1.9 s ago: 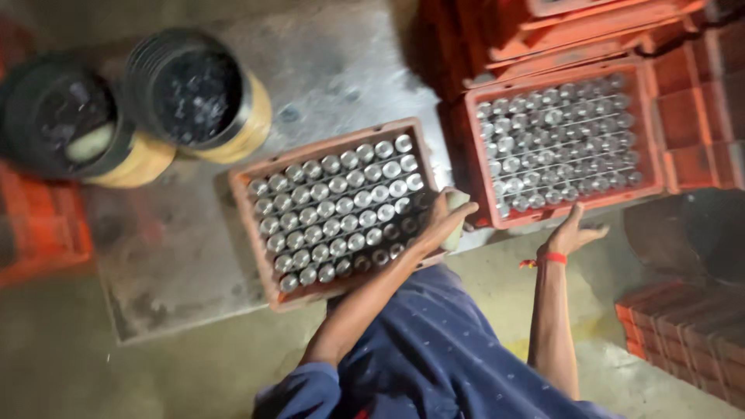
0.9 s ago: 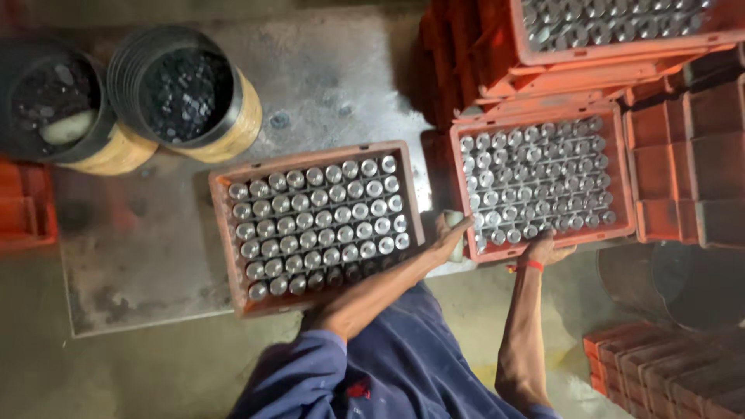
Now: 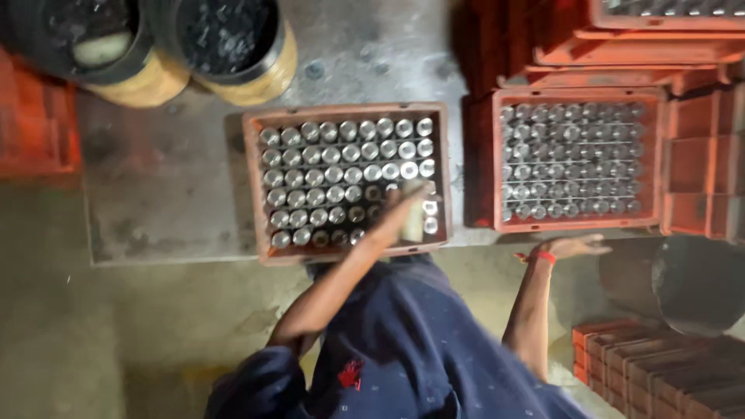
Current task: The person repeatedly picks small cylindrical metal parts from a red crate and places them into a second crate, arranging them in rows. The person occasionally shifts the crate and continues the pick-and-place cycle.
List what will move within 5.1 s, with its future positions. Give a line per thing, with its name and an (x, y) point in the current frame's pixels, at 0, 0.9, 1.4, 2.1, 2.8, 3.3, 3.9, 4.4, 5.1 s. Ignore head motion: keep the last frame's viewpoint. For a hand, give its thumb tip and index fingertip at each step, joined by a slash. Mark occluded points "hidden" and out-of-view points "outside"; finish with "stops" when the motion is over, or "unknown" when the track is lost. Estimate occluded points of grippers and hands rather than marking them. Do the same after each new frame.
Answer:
faded red crate of metal cylinders: (347, 182) (371, 178) (345, 171) (315, 163) (307, 161) (314, 164) (316, 164) (315, 162) (321, 170)
off-white plastic rod: (413, 212) (268, 243) (231, 244) (370, 219) (328, 179) (322, 147) (323, 196) (305, 212) (353, 235)
left hand: (428, 186)/(423, 184) (288, 242)/(271, 236) (248, 238)/(235, 236) (345, 221)/(347, 202) (265, 211)/(250, 201) (250, 193)/(217, 187) (236, 208)/(228, 206) (239, 203)/(232, 206) (230, 215)/(229, 212)
right hand: (621, 228)/(629, 239) (457, 182)/(479, 168) (430, 164)/(448, 149) (364, 229)/(375, 182) (320, 191)/(335, 157) (319, 156)/(323, 125) (320, 209)/(320, 188) (302, 226)/(302, 201) (367, 244)/(364, 228)

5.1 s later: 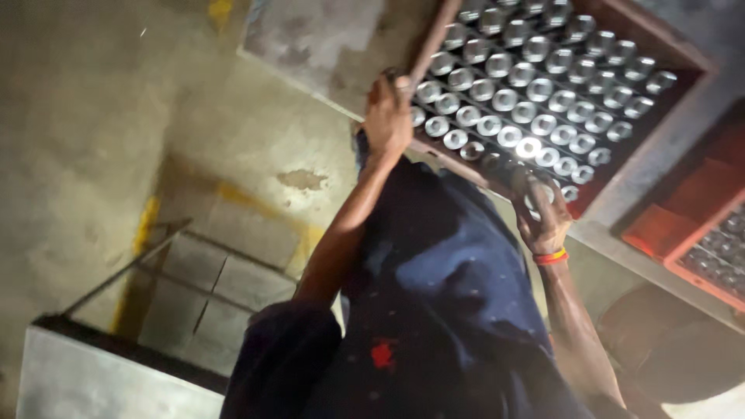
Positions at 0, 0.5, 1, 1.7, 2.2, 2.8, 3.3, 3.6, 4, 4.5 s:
faded red crate of metal cylinders: (541, 91) (542, 89) (539, 84) (536, 86) (536, 85) (528, 83) (528, 87) (523, 92) (549, 93) (552, 96)
off-white plastic rod: (518, 180) (665, 180) (705, 93) (663, 64) (579, 193) (567, 173) (581, 127) (662, 36) outside outside
left hand: (405, 80)/(394, 73) (391, 74)/(382, 68) (381, 72)/(373, 64) (379, 73)/(374, 65) (376, 70)/(370, 66) (378, 62)/(369, 62) (379, 67)/(373, 66) (389, 75)/(384, 72) (444, 47)/(438, 16) outside
right hand: (524, 197)/(540, 182) (640, 185)/(711, 184) (685, 104)/outside (641, 68)/(698, 33) (573, 198)/(603, 180) (568, 180)/(597, 147) (572, 132)/(606, 102) (650, 27)/outside outside outside

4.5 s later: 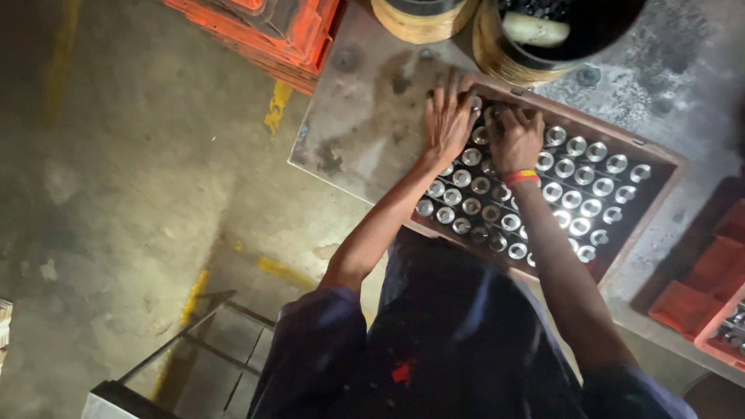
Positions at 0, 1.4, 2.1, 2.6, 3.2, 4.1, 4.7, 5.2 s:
metal cylinder: hidden (535, 127) (536, 124) (539, 150) (538, 141) (537, 125) stops
metal cylinder: hidden (556, 135) (556, 135) (556, 135) (535, 129) (546, 140) (551, 138) (555, 136)
metal cylinder: hidden (617, 163) (617, 163) (617, 163) (617, 163) (617, 163) (618, 162) (664, 179)
left hand: (478, 110)/(476, 79) (472, 132)/(488, 110) (530, 108)/(516, 90) (513, 134)/(509, 112) (558, 136)/(553, 111) (540, 152)/(558, 120) (600, 142)/(588, 121) (614, 122)/(591, 128)
right hand: (487, 111)/(498, 99) (503, 147)/(508, 123) (528, 114)/(538, 105) (533, 141)/(558, 126) (573, 148)/(588, 128) (556, 160)/(595, 140) (613, 161)/(621, 144) (696, 165)/(699, 156)

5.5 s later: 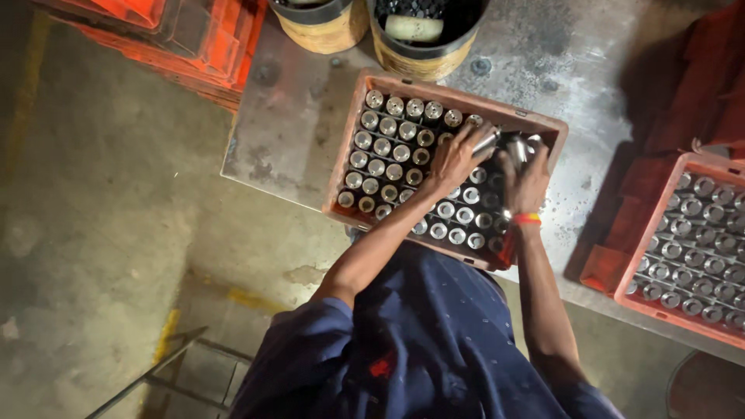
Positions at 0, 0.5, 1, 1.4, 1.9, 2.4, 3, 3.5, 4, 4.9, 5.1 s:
metal cylinder: (519, 151) (511, 137) stops
metal cylinder: hidden (533, 144) (551, 177) (531, 141) stops
metal cylinder: hidden (362, 140) (362, 140) (362, 140) hidden hidden hidden (375, 140) (367, 158) (365, 136) (365, 136)
metal cylinder: hidden (382, 146) (382, 146) (382, 146) hidden hidden hidden (386, 143) (422, 174) (386, 142) (386, 142)
metal cylinder: hidden hidden hidden hidden hidden hidden hidden hidden hidden (393, 168) (419, 176)
left hand: (497, 144)/(491, 122) (444, 167)/(451, 153) (385, 170)/(384, 163) (366, 180)/(366, 171) (379, 121)/(374, 104) (386, 125)/(375, 118) (377, 150)/(385, 127) (385, 140)/(379, 128) (385, 159)/(375, 144) (379, 169)/(372, 157) (358, 155)/(365, 151)
right hand: (501, 153)/(522, 135) (524, 133)/(543, 126) (589, 160)/(572, 155) (529, 166)/(538, 150) (387, 126)/(393, 115) (407, 123)/(414, 117) (406, 164)/(403, 135) (383, 138)/(390, 129) (429, 156)/(426, 164) (396, 177)/(397, 166) (436, 156)/(437, 149)

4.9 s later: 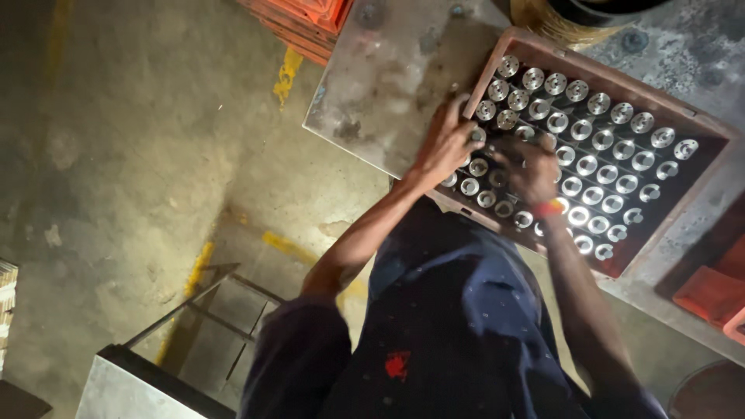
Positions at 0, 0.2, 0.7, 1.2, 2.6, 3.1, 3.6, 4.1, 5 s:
metal cylinder: (503, 149) (539, 165) (492, 145) (492, 145) (492, 145) (492, 145) hidden hidden hidden
metal cylinder: hidden (469, 187) (469, 187) (469, 187) (510, 202) (471, 187) hidden hidden hidden
metal cylinder: hidden hidden (539, 109) (539, 109) (539, 109) (539, 109) (537, 104) (526, 119) (524, 104)
metal cylinder: hidden hidden (558, 122) (558, 122) (558, 122) (558, 122) (560, 123) (608, 147) (550, 115)
left hand: (479, 145)/(472, 130) (466, 129)/(469, 123) (461, 167)/(478, 148) (469, 167)/(463, 155) (461, 173)/(458, 164) (445, 191)/(457, 179) (549, 103)/(546, 82) (536, 83)/(542, 91) (502, 137)/(498, 116)
right hand: (498, 157)/(501, 145) (562, 144)/(558, 135) (501, 175)/(506, 152) (490, 183)/(488, 169) (531, 192)/(547, 176) (473, 209)/(474, 188) (549, 114)/(561, 103) (628, 122)/(613, 111) (516, 156)/(535, 135)

